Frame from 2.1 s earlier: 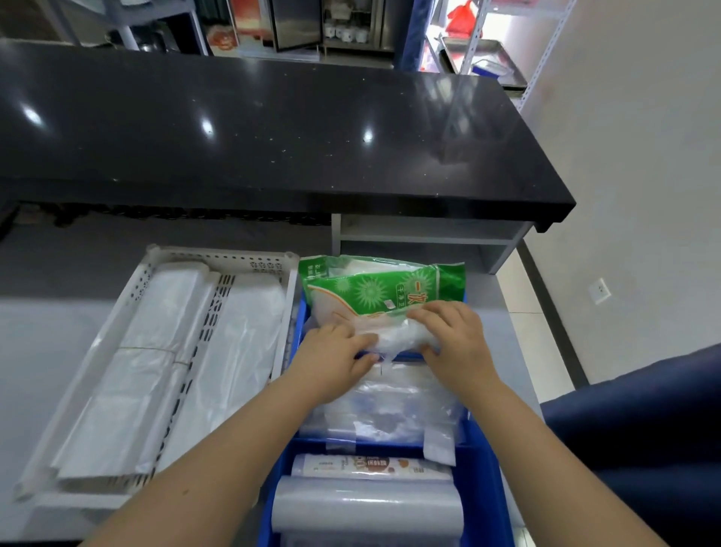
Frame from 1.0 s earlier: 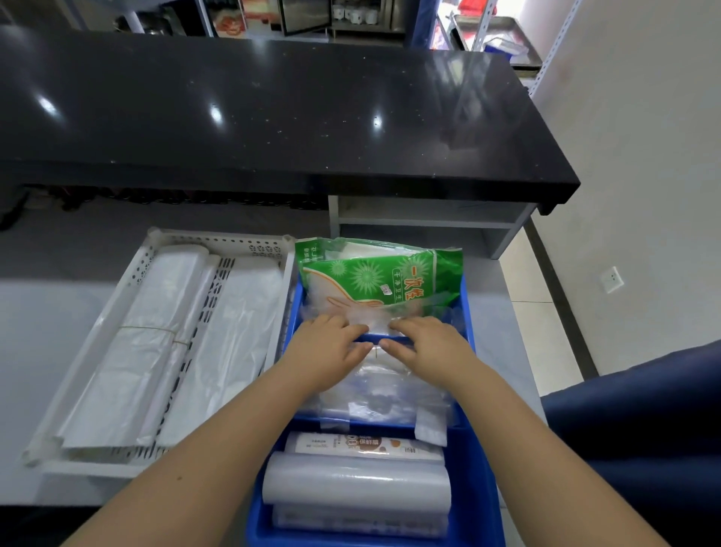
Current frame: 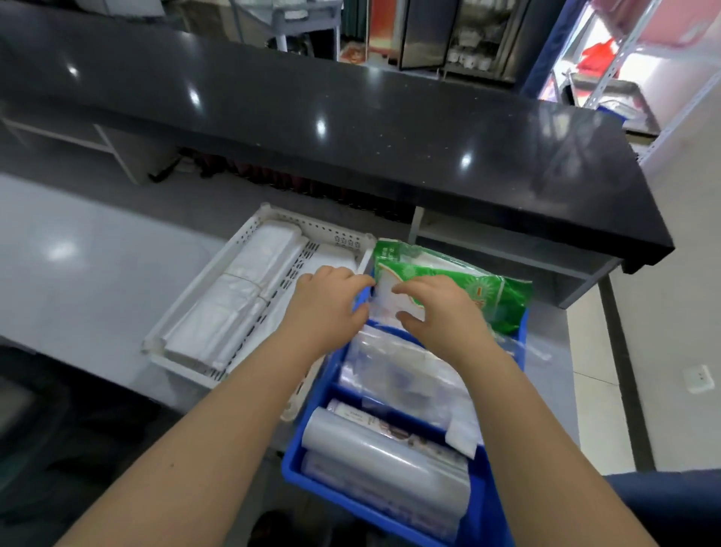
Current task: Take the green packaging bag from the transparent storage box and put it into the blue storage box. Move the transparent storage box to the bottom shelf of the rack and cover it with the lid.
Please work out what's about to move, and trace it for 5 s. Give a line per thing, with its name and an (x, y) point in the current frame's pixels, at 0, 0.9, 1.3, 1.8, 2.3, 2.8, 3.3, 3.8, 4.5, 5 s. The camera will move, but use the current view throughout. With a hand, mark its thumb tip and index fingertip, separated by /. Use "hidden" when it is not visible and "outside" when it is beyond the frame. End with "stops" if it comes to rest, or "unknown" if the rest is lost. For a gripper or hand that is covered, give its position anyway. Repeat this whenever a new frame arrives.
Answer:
left hand: (366, 299)/(371, 276) outside outside outside outside outside outside outside outside outside
right hand: (399, 312)/(395, 289) outside outside outside outside outside outside outside outside unknown

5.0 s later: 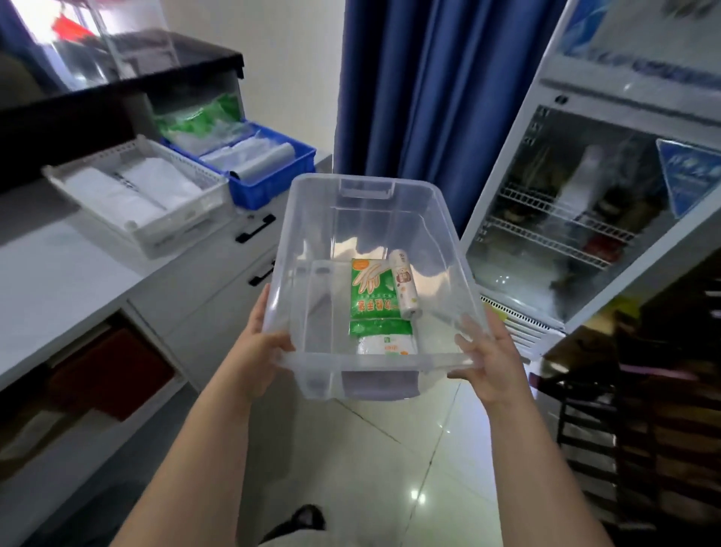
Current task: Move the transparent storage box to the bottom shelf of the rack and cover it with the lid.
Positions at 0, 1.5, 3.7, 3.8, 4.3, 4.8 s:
transparent storage box: (372, 288) (317, 63) (25, 12) (7, 13) outside outside
left hand: (291, 352)/(281, 282) (299, 78)/(285, 63) (20, 34)/outside outside outside outside
right hand: (459, 330)/(474, 301) (359, 65)/(358, 56) (59, 15)/(56, 13) (46, 21)/(43, 18) outside outside

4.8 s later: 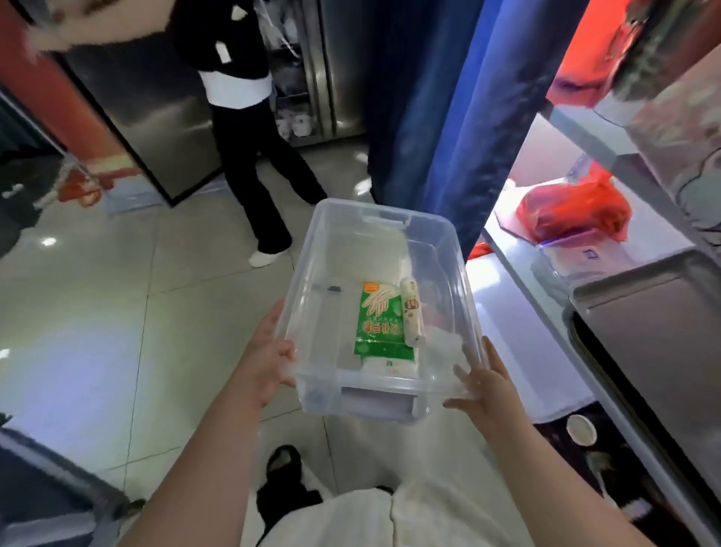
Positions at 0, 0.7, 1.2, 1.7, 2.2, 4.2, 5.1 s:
transparent storage box: (381, 310) (442, 322) (472, 318) (487, 323) (480, 311) stops
transparent box lid: (520, 344) (520, 344) (520, 344) (520, 344) (520, 344) (510, 378) (491, 333)
left hand: (291, 356)/(290, 302) (373, 276)/(400, 254) (423, 268)/(447, 254) (453, 267)/(464, 266) (457, 261)/(460, 257) (468, 328)/(500, 336) (436, 294)/(466, 294)
right hand: (464, 378)/(476, 339) (435, 381)/(471, 364) (470, 367)/(504, 364) (478, 362)/(514, 368) (492, 392)/(497, 393) (475, 417)/(487, 424) (442, 392)/(461, 410)

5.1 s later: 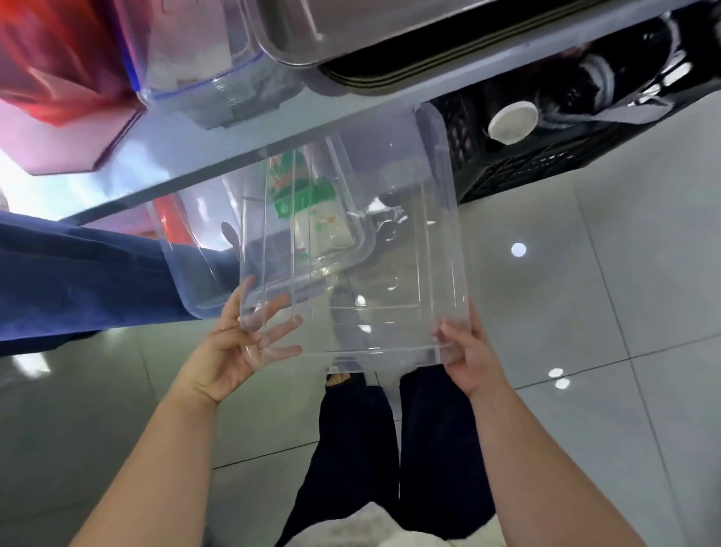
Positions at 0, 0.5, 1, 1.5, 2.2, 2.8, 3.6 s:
transparent box lid: (355, 248) (267, 230) (270, 229) (256, 228) (255, 224) (258, 220) (249, 208)
left hand: (263, 339)/(263, 276) (178, 303)/(180, 287) (199, 293)/(178, 277) (175, 288)/(158, 275) (174, 289)/(180, 294) (255, 290)/(249, 254) (233, 265)/(234, 243)
right hand: (439, 331)/(457, 295) (354, 248)/(378, 204) (365, 237)/(385, 201) (347, 226)/(362, 192) (353, 229)/(364, 228) (294, 264)/(272, 249) (287, 250)/(277, 232)

